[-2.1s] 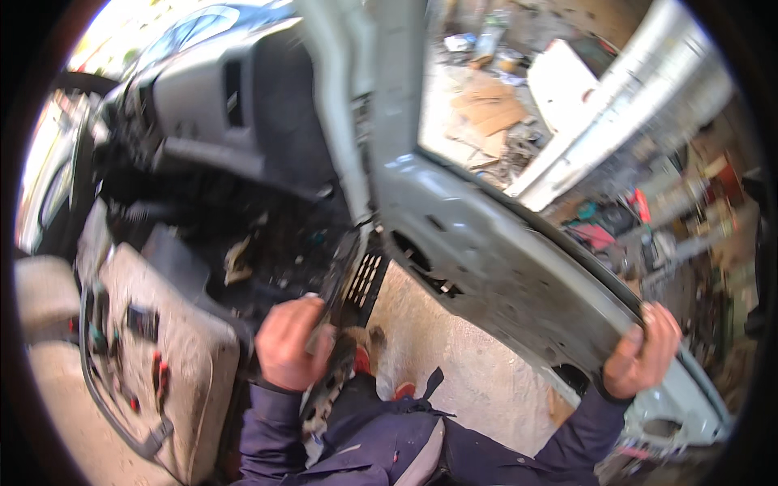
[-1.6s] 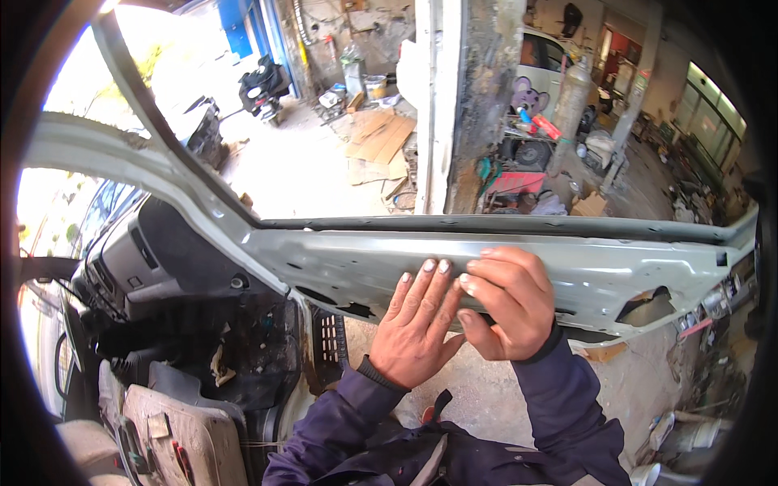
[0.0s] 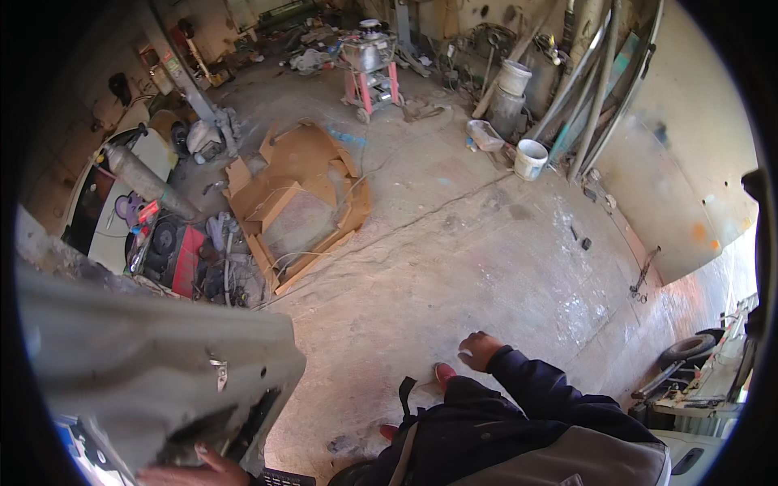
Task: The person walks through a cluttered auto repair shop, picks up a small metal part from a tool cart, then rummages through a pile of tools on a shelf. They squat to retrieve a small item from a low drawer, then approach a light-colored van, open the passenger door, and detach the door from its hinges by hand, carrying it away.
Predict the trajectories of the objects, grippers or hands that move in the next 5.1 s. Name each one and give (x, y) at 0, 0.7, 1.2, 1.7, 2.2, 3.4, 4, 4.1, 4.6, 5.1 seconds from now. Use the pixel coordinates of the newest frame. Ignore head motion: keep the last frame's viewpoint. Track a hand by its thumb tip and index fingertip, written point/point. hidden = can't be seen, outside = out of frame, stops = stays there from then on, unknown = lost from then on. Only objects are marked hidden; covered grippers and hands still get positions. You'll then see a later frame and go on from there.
grey van door: (152, 371) (168, 454) outside outside outside outside outside outside (257, 483) hidden
left hand: (193, 445)/(147, 469) (213, 470)/outside (203, 463)/outside (189, 467)/outside (217, 466)/outside (276, 434)/(300, 475) (272, 416)/(288, 456) (254, 408)/(266, 446) (225, 386)/(227, 420) unknown
right hand: (460, 357)/(462, 351) (480, 351)/(484, 354) (485, 320)/(490, 321) (451, 271)/(459, 273) (372, 244)/(379, 241) (306, 235)/(311, 233) (315, 243)/(319, 240) (320, 245)/(325, 242) (328, 245)/(334, 242) (353, 232)/(359, 231)

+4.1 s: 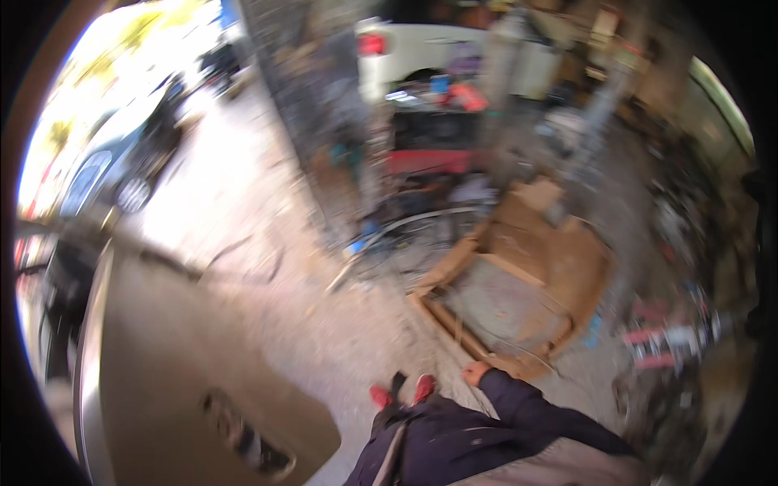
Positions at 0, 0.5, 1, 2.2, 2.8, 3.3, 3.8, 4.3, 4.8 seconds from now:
grey van door: (176, 364) (186, 332) hidden (145, 403) (124, 393) (136, 365) (148, 306) (148, 306) hidden
left hand: (228, 439)/(203, 432) (236, 401)/(209, 391) unknown
right hand: (458, 374)/(464, 374) (458, 386)/(464, 387) (474, 408)/(476, 409) (465, 440)/(467, 442) (450, 430)/(452, 433) (454, 429)/(458, 432) (473, 466)/(475, 471) (532, 456)/(525, 460) (532, 446)/(527, 448)

